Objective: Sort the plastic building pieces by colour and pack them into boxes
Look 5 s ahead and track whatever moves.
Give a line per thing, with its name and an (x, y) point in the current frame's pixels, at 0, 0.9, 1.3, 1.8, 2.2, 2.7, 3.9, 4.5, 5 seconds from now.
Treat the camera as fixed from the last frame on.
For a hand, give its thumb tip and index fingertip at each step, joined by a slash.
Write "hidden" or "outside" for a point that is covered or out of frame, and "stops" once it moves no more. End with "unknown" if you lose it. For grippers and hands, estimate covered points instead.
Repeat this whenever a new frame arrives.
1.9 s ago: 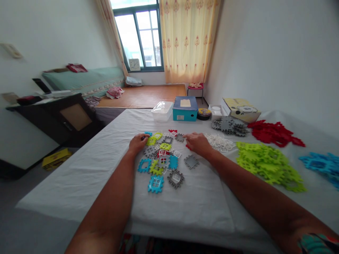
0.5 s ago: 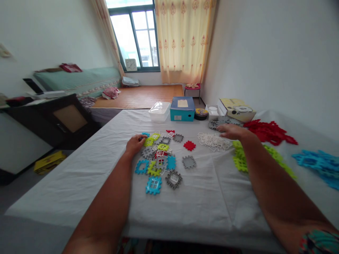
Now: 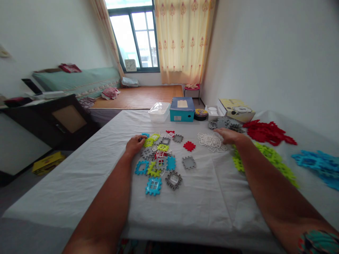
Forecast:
lime green square frame: (163, 148) (169, 145) (172, 144) stops
white window insert: (160, 155) (160, 155) (160, 155) (160, 155) (160, 155) (160, 155) (160, 155) (169, 153) hidden
right hand: (222, 142)/(213, 131) (176, 148)/(170, 146) (175, 156)/(168, 155) (195, 134)/(192, 131) (183, 145)/(182, 146) (179, 149)/(181, 149) (198, 134)/(196, 131) (171, 156)/(167, 155) (197, 133)/(196, 130)

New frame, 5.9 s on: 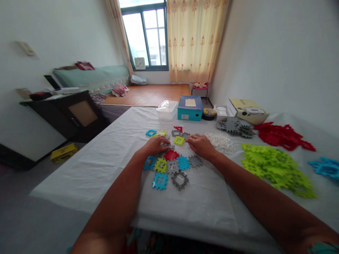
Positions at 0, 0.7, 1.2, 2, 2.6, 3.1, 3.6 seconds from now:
solid blue square tile: (183, 163) (183, 163) (183, 163) (186, 165) (182, 148) stops
left hand: (169, 148)/(170, 146) (165, 138)/(167, 138) (165, 141)/(164, 142) (178, 187)/(189, 181) (177, 153)/(182, 145) (160, 135)/(163, 133) (156, 132)/(159, 131)
right hand: (189, 143)/(186, 143) (208, 129)/(207, 130) (197, 135)/(195, 133) (201, 138)/(199, 137) (193, 144)/(190, 136) (226, 127)/(227, 124) (239, 124)/(241, 119)

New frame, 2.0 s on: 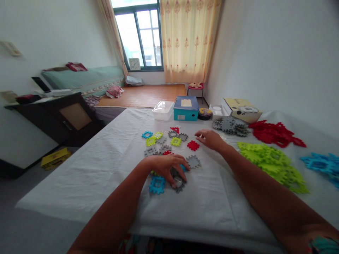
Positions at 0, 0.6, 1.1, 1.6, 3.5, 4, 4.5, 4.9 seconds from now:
light grey square frame: (193, 162) (193, 162) (193, 162) (193, 162) (193, 162) (194, 160) (217, 124) hidden
solid blue square tile: (183, 167) (180, 150) stops
left hand: (176, 190)/(187, 183) (174, 155)/(180, 146) (157, 137)/(160, 135) (152, 134)/(156, 132) (149, 137)/(153, 135) stops
right hand: (198, 139)/(196, 137) (190, 145)/(187, 137) (222, 127)/(223, 123) (234, 124)/(236, 119) unknown

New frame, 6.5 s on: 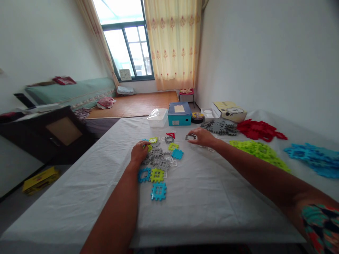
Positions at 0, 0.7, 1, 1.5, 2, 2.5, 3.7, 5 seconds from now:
grey square frame: (169, 140) (169, 140) (169, 140) (177, 132) (201, 124) hidden hidden hidden
right hand: (190, 141)/(189, 136) (193, 128)/(192, 128) (170, 144)/(170, 138) (175, 137)/(175, 130) (195, 124)/(195, 120) (157, 159)/(156, 156) (192, 129)/(191, 125) (203, 121)/(202, 120)

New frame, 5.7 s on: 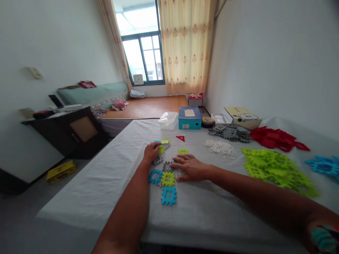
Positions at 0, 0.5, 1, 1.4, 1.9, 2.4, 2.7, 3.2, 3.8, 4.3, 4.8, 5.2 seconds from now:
solid blue square tile: (189, 159) (189, 159) (190, 159) (193, 160) (194, 156) (194, 162) (250, 159) hidden hidden hidden hidden hidden
blue square frame: (169, 195) (168, 190) (177, 179) stops
lime green square frame: (168, 179) (169, 173) (186, 171) stops
lime green square frame: (183, 152) (183, 152) (183, 152) (183, 152) (183, 152) (183, 152) (183, 152) (183, 152) (183, 152) (189, 150) (198, 146) (260, 152)
lime green square frame: (162, 150) (162, 150) (162, 150) (162, 150) (162, 150) (162, 150) (162, 150) (161, 149) (179, 150) stops
lime green square frame: (165, 142) (165, 142) (165, 142) (165, 142) (165, 142) (165, 142) (165, 142) (165, 142) (170, 139) stops
small blue frame piece: (157, 142) (157, 142) (157, 142) (157, 142) (157, 142) (157, 142) (157, 142) (157, 142) (163, 146) (168, 150) stops
left hand: (157, 146)/(161, 144) (158, 146)/(162, 144) (158, 147)/(162, 144) (158, 146)/(162, 144) (158, 147)/(162, 144) (157, 146)/(161, 144) (159, 146)/(161, 144) (159, 146)/(160, 143) (168, 140)/(169, 138) (170, 143)/(171, 146) stops
right hand: (178, 176)/(172, 162) (169, 202)/(161, 196) (189, 156)/(185, 151) (193, 150)/(189, 147) (192, 163)/(190, 155) (195, 158)/(192, 158) (254, 156)/(247, 152) outside (213, 158)/(208, 154) (191, 150)/(189, 144) (199, 145)/(195, 142) (259, 150)/(256, 147)

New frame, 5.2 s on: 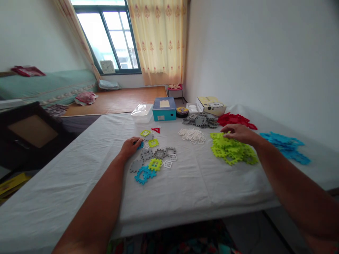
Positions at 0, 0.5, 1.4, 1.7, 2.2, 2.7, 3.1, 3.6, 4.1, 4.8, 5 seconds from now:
lime green square frame: (154, 143) (154, 143) (161, 141) (163, 143) (167, 144) (170, 143) (222, 134) hidden hidden hidden hidden
dark grey toothed frame: (160, 154) (160, 154) (160, 154) (160, 154) (160, 154) (160, 154) (160, 154) (160, 154) (160, 154) (163, 148) (164, 141)
right hand: (222, 135)/(220, 133) (171, 149)/(167, 147) (163, 145)/(164, 144) (164, 145)/(164, 144) (170, 138)/(167, 137) (171, 140)/(168, 138) (222, 129)/(221, 128) (175, 147)/(171, 146) (163, 157)/(158, 153) (165, 143)/(165, 145) (167, 139)/(167, 139)

